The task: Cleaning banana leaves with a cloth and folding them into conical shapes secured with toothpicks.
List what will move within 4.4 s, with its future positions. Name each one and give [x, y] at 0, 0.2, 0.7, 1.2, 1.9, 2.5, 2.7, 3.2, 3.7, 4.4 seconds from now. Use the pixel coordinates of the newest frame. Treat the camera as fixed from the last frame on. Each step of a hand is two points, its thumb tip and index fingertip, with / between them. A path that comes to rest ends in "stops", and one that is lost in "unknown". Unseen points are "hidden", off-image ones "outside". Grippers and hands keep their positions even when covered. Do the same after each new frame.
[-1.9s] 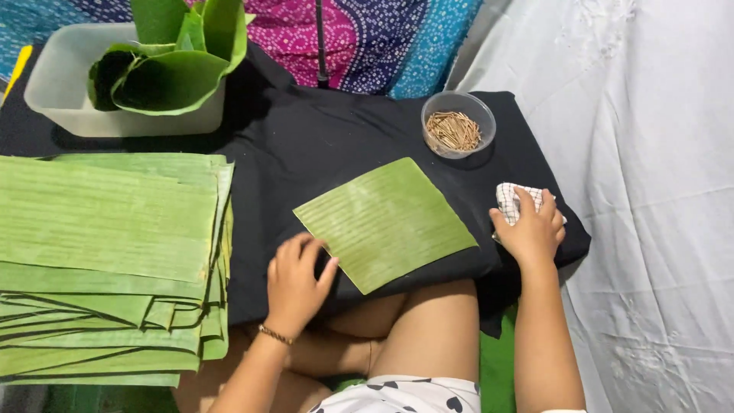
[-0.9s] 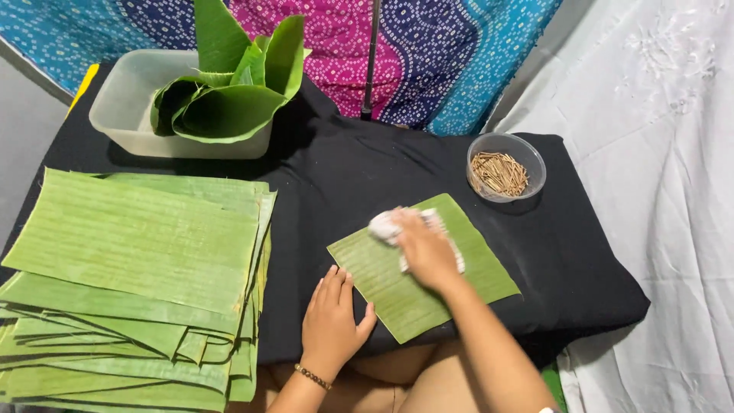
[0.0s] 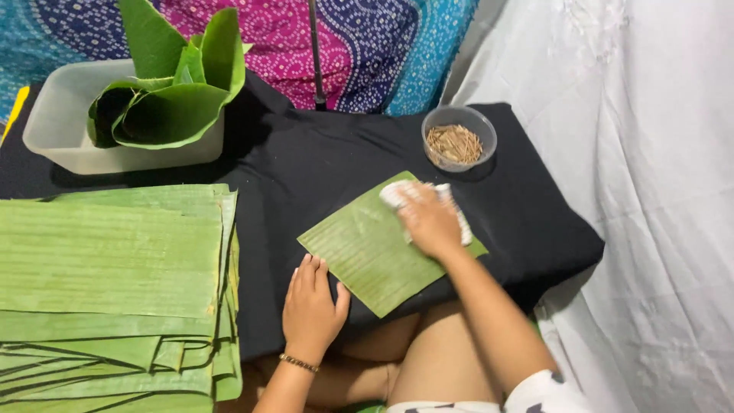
square banana leaf piece: [390, 242] [390, 242] [390, 242] [390, 242] [390, 242] [390, 242] [390, 242] [390, 242] [412, 250] [396, 237]
white checkered cloth: [425, 210] [423, 220] [432, 258] [384, 271] [385, 259] [349, 236] [382, 209] [479, 210] [519, 226] [528, 231]
left hand: [338, 284]/[322, 263] [331, 280]/[324, 264] [345, 279]/[326, 264] [332, 275]/[325, 261] [359, 291]/[328, 260] [355, 294]/[328, 264] [356, 294]/[327, 266] [360, 291]/[327, 264] [399, 317]/[401, 311] [362, 263]/[322, 220]
right hand: [402, 212]/[400, 190] [400, 218]/[393, 206] [406, 261]/[399, 237] [348, 292]/[341, 266] [357, 277]/[349, 261] [322, 250]/[312, 232] [355, 215]/[350, 196] [458, 211]/[458, 189] [489, 240]/[489, 212] [450, 219]/[456, 201]

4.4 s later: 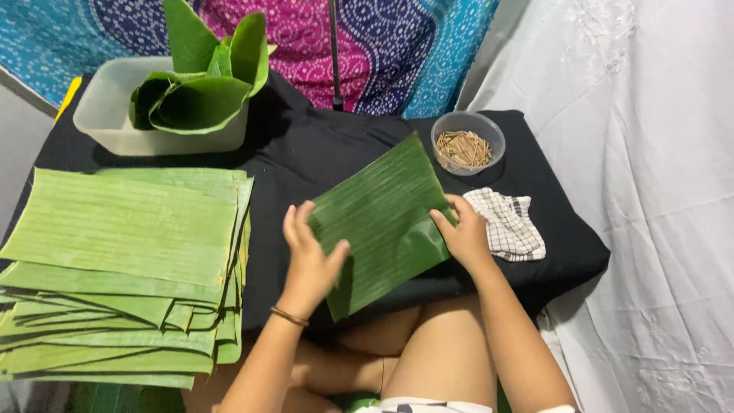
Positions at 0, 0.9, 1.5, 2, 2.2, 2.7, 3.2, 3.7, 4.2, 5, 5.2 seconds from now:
white checkered cloth: [506, 225] [349, 261] [430, 217] [379, 224] [418, 202] [356, 199] [346, 234] [444, 207] [499, 213] [514, 231] [514, 231]
left hand: [345, 247]/[309, 205] [332, 292]/[330, 270] [327, 282]/[319, 254] [326, 285]/[313, 267] [326, 285]/[320, 264] [327, 287]/[320, 268] [324, 288]/[319, 268] [333, 288]/[318, 270] [343, 308]/[328, 271] [343, 316]/[341, 290] [346, 315]/[345, 295]
right hand: [434, 212]/[440, 196] [331, 275]/[336, 241] [420, 220]/[425, 199] [363, 237]/[364, 217] [404, 208]/[407, 187] [341, 205]/[340, 191] [338, 235]/[345, 224] [429, 210]/[435, 190] [499, 215]/[501, 204] [444, 269]/[438, 245] [450, 266]/[441, 250]

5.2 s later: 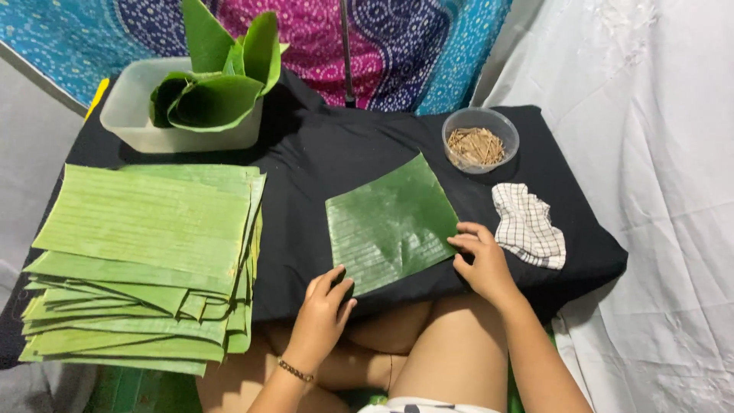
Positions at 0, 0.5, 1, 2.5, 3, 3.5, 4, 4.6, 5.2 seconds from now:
square banana leaf piece: [391, 225] [403, 222] [398, 243] [387, 239] [389, 234] [395, 229] [389, 224] stops
left hand: [352, 303]/[352, 282] [350, 291]/[354, 273] [303, 214]/[287, 187] [362, 258]/[334, 227] [356, 253]/[336, 227] [376, 256]/[364, 226] [422, 247]/[427, 229] [367, 264]/[370, 242] [382, 260]/[386, 238]
right hand: [458, 260]/[450, 243] [457, 242]/[453, 233] [445, 170]/[445, 165] [449, 270]/[461, 252] [447, 246]/[455, 238] [442, 283]/[447, 267] [445, 294]/[447, 294] [436, 292]/[439, 291] [396, 294]/[395, 296]

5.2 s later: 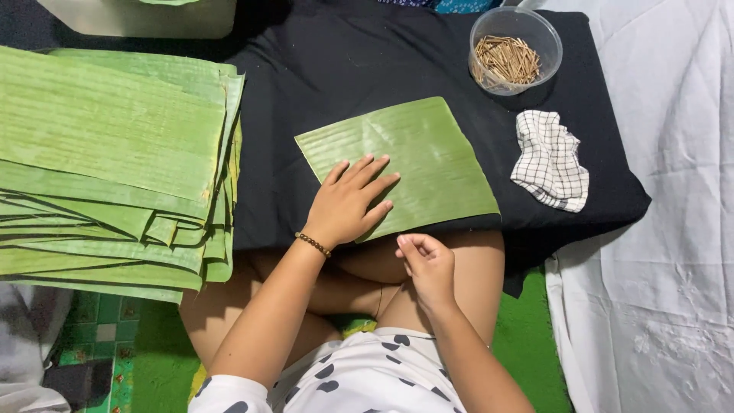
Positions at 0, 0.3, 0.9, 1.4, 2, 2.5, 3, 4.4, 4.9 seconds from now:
square banana leaf piece: [403, 169] [403, 169] [403, 169] [403, 169] [403, 169] [401, 170] [399, 178] [389, 174] [385, 178]
left hand: [390, 203]/[396, 177] [390, 202]/[395, 177] [390, 202]/[396, 177] [391, 203]/[395, 177] [392, 204]/[393, 181] [389, 206]/[393, 181] [385, 215]/[389, 180] [361, 220]/[335, 191] [359, 224]/[341, 199]
right hand: [401, 240]/[400, 241] [422, 256]/[415, 253] [407, 238]/[408, 240] [503, 237]/[500, 249] [416, 234]/[401, 239] [429, 226]/[412, 232] [418, 220]/[408, 240] [395, 146]/[410, 110] [430, 145]/[431, 117]

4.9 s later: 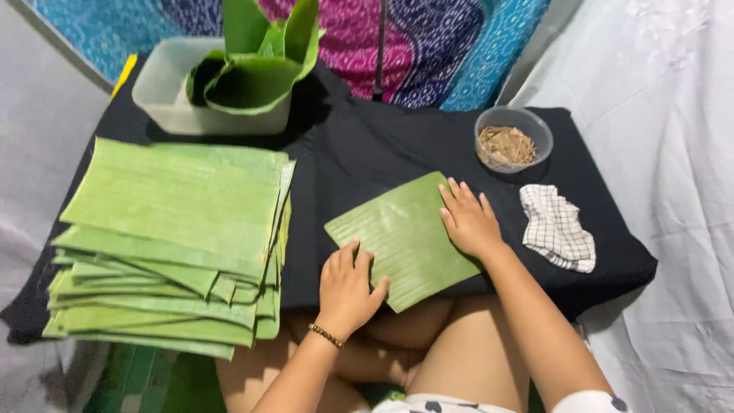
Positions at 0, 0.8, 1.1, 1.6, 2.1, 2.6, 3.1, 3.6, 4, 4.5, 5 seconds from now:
square banana leaf piece: [407, 240] [408, 248] [406, 266] [405, 261] [408, 264] [405, 269] [407, 261] [409, 260] [411, 259] [417, 259] [420, 257]
left hand: [385, 281]/[368, 258] [334, 248]/[342, 239] [323, 258]/[335, 250] [337, 248]/[334, 233] [331, 246]/[322, 231] [332, 248]/[324, 235] [374, 254]/[369, 238] [374, 243]/[360, 230] [367, 233]/[354, 222] [386, 323]/[363, 347] [393, 275]/[398, 284]
right hand: [443, 211]/[442, 188] [463, 214]/[451, 216] [503, 198]/[452, 226] [440, 241]/[439, 243] [430, 274]/[426, 267] [423, 270]/[433, 282] [420, 270]/[454, 292] [413, 271]/[433, 285] [433, 267]/[435, 270] [451, 273]/[447, 272] [435, 281]/[447, 284]

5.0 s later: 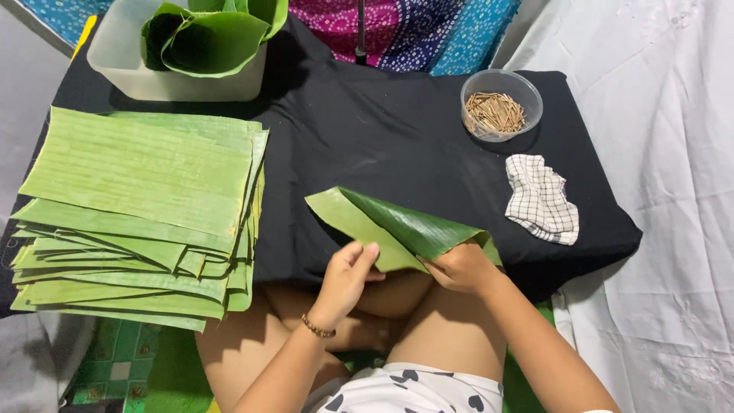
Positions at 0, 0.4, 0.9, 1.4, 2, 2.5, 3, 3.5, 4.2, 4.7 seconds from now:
square banana leaf piece: [399, 232] [402, 230] [400, 235] [397, 235] [406, 227] [400, 233] [400, 233] [396, 231] [401, 231] [415, 216]
left hand: [372, 250]/[378, 259] [367, 240]/[324, 216] [374, 268]/[352, 229] [368, 269]/[344, 237] [377, 261]/[320, 202] [356, 254]/[333, 216] [364, 260]/[342, 217] [365, 276]/[337, 234] [360, 261]/[352, 230] [384, 234]/[411, 193]
right hand: [414, 256]/[427, 259] [421, 257]/[430, 258] [422, 255]/[424, 252] [422, 256]/[431, 264] [423, 250]/[425, 251] [423, 259]/[421, 259] [419, 254]/[425, 260] [421, 250]/[418, 241] [418, 249]/[428, 256] [421, 251]/[423, 253]

